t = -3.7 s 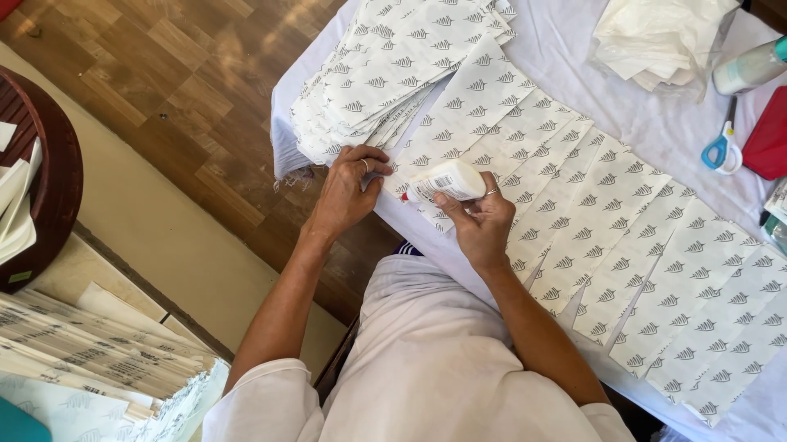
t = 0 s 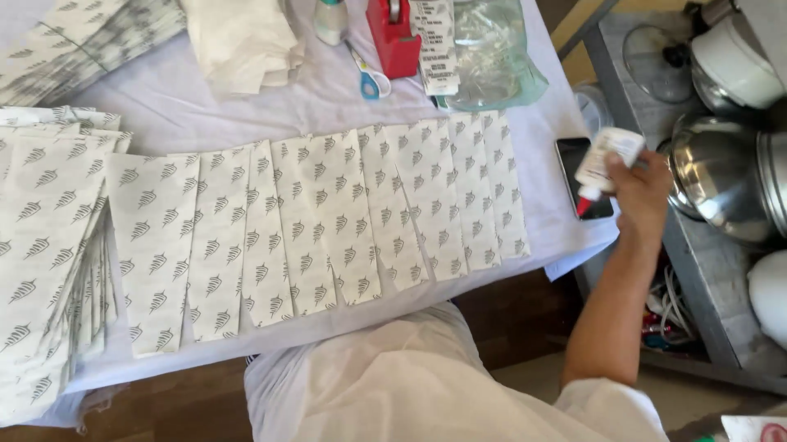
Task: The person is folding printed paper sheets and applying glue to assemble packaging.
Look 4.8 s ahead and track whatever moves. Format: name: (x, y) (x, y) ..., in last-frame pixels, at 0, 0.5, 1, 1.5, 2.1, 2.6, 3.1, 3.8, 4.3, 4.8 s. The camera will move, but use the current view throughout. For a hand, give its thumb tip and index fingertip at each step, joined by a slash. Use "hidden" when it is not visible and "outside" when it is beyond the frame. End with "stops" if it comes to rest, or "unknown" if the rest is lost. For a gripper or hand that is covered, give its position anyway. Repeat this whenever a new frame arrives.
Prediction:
white glue bottle with red tip: (607, 163) (552, 132) (547, 124) (555, 131) stops
leaf-printed paper sleeve: (507, 184) (507, 184) (507, 184) (516, 180) (517, 182) (514, 186) (514, 184) (516, 187) (517, 189) (524, 194)
right hand: (613, 155)/(627, 155) (555, 114)/(566, 112) (558, 151)/(566, 136) (541, 261)/(541, 242) (549, 260)/(548, 256) (543, 255)/(544, 255) (537, 253)/(543, 245) (541, 250)/(544, 242) (537, 248)/(541, 244) (542, 256)/(547, 249)

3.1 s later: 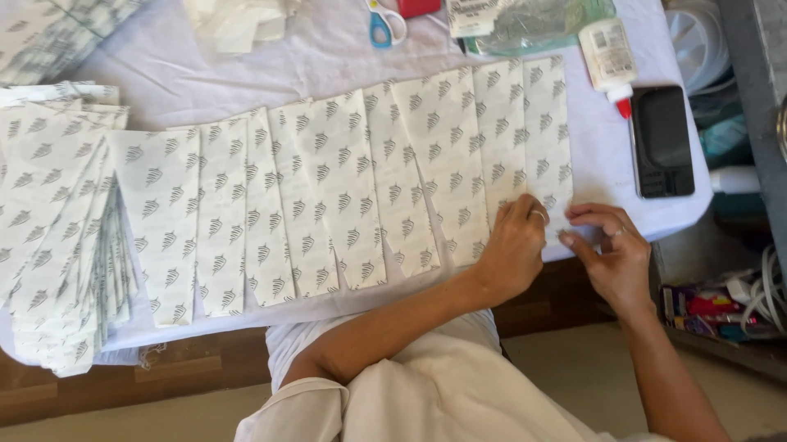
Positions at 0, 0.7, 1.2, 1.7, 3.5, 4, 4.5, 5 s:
leaf-printed paper sleeve: (502, 138) (502, 138) (502, 138) (502, 138) (502, 138) (510, 154) (504, 160) (504, 161)
leaf-printed paper sleeve: (548, 141) (555, 145) (543, 154) (552, 161) (551, 170) (559, 166) stops
left hand: (518, 238)/(541, 227) (535, 242)/(545, 235) (511, 219)/(513, 204) (0, 130)/outside unknown
right hand: (564, 233)/(572, 224) (569, 230)/(574, 222) (565, 227)/(571, 223) (577, 231)/(584, 222) (580, 237)/(565, 226) (524, 266)/(524, 252) (533, 263)/(531, 261) (526, 254)/(536, 255)

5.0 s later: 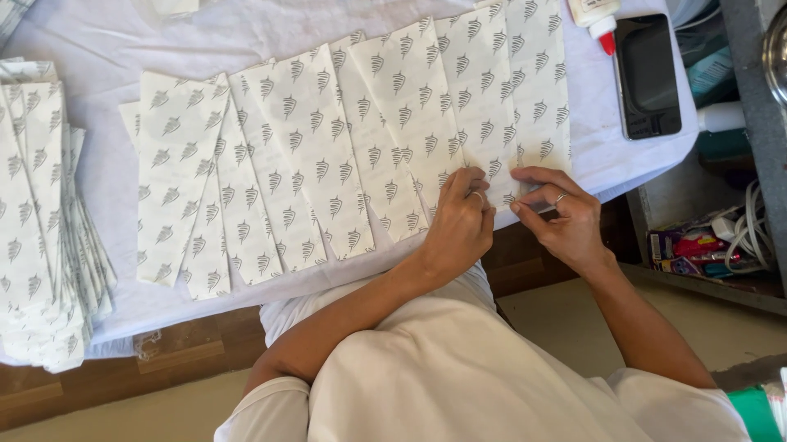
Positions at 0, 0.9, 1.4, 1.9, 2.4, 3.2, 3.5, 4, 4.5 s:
leaf-printed paper sleeve: (416, 113) (416, 113) (416, 113) (416, 113) (428, 121) (426, 115) (427, 121) (424, 123) (437, 113)
leaf-printed paper sleeve: (482, 108) (484, 109) (483, 108) (483, 101) (501, 94) stops
left hand: (488, 206)/(484, 207) (488, 210)/(484, 200) (484, 206)/(483, 198) (478, 220)/(484, 204) (452, 228)/(452, 218) (446, 219)/(444, 211) (438, 218)/(439, 207) (439, 225)/(444, 209) (409, 239)/(404, 221)
right hand: (509, 202)/(520, 201) (507, 203)/(511, 191) (512, 201)/(511, 189) (510, 201)/(497, 187) (469, 229)/(466, 219) (463, 210)/(471, 203) (472, 204)/(469, 204) (476, 209)/(463, 200) (439, 229)/(426, 213)

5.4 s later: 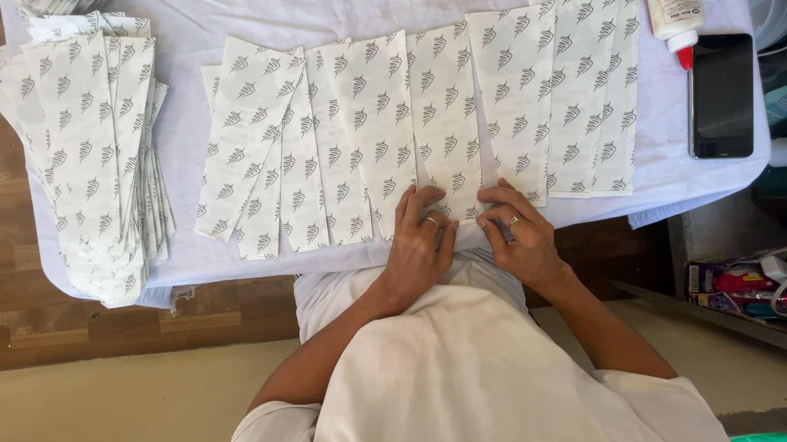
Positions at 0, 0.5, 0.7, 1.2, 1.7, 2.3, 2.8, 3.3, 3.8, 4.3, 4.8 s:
leaf-printed paper sleeve: (339, 153) (339, 153) (339, 153) (339, 153) (339, 153) (339, 153) (339, 153) (339, 153) (367, 125) (372, 140) (370, 138)
leaf-printed paper sleeve: (379, 135) (379, 135) (379, 135) (376, 144) (404, 135) (406, 131) (406, 129) (404, 139) (434, 114) (440, 123) (440, 123)
leaf-printed paper sleeve: (445, 123) (445, 119) (444, 118) (443, 128) (488, 118) stops
left hand: (454, 220)/(444, 227) (444, 221)/(444, 219) (468, 217)/(450, 207) (430, 228)/(430, 213) (437, 250)/(428, 207) (413, 239)/(411, 239) (412, 232)/(407, 233) (385, 235)/(385, 219) (404, 242)/(397, 212) (381, 245)/(379, 239) (378, 236)/(372, 239)
right hand: (477, 216)/(482, 217) (478, 209)/(476, 201) (476, 208)/(472, 200) (459, 220)/(454, 202) (455, 226)/(443, 210) (442, 235)/(439, 231) (426, 224)/(434, 215) (436, 227)/(421, 222) (437, 225)/(423, 209) (406, 241)/(401, 233) (400, 232)/(409, 234)

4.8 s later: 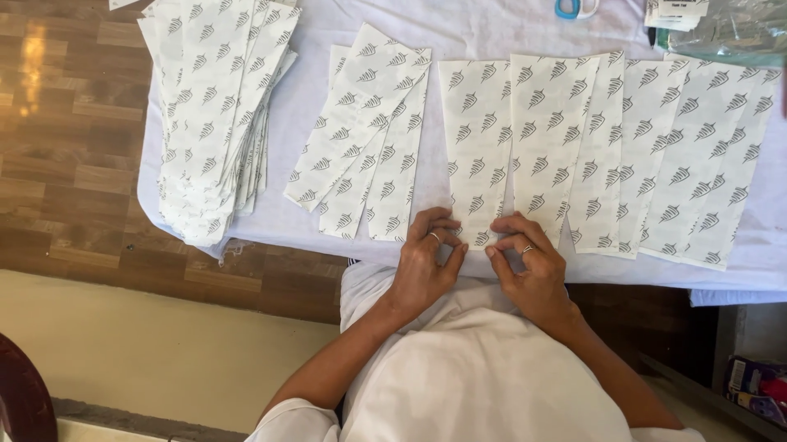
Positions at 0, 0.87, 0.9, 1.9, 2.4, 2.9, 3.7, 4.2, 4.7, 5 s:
leaf-printed paper sleeve: (352, 184) (352, 184) (352, 184) (352, 184) (352, 184) (361, 186) (399, 160) (394, 158) (408, 161) (412, 157)
leaf-printed paper sleeve: (398, 157) (412, 147) (420, 146) (432, 156) (433, 157) (432, 157) (452, 153) stops
left hand: (463, 244)/(456, 246) (456, 240)/(439, 206) (460, 243)/(445, 208) (421, 242)/(411, 244) (410, 244)/(409, 236) (389, 232)/(383, 212) (366, 251)/(364, 224) (361, 245)/(359, 226) (369, 243)/(363, 241) (376, 237)/(368, 236)
right hand: (486, 246)/(494, 250) (483, 253)/(476, 230) (485, 252)/(480, 230) (439, 245)/(449, 248) (434, 245)/(438, 241) (432, 258)/(417, 239) (373, 256)/(371, 241) (376, 251)/(380, 237) (392, 244)/(399, 242) (393, 237)/(401, 237)

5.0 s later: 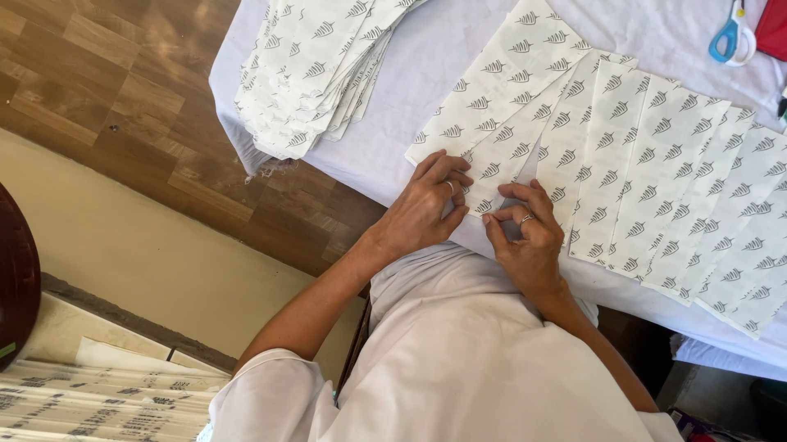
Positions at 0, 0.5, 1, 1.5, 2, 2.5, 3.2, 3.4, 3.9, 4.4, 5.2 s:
leaf-printed paper sleeve: (498, 86) (498, 86) (493, 91) (497, 97) (499, 97) (500, 100) (496, 100) (497, 106) (502, 105) (514, 102) (621, 179)
leaf-printed paper sleeve: (519, 138) (516, 137) (531, 126) (540, 126) (540, 126) (540, 126) (540, 126) (540, 126) (540, 126) (543, 136) hidden
leaf-printed paper sleeve: (765, 255) (765, 255) (765, 255) (765, 255) (765, 255) (765, 255) (765, 255) (765, 255) (765, 255) (784, 222) hidden
left hand: (466, 207)/(460, 203) (454, 198)/(466, 186) (477, 217)/(475, 162) (438, 201)/(443, 186) (437, 202)/(437, 201) (440, 192)/(432, 193) (433, 195)/(438, 172) (439, 192)/(444, 168) (444, 190)/(459, 168) (537, 152)/(520, 81) (673, 178)/(605, 141)
right hand: (486, 212)/(496, 215) (489, 212)/(492, 204) (499, 217)/(494, 194) (453, 209)/(461, 195) (457, 210)/(461, 208) (458, 201)/(464, 206) (458, 202)/(464, 196) (461, 204)/(466, 197) (472, 205)/(480, 191) (748, 236)/outside (614, 196)/(688, 155)

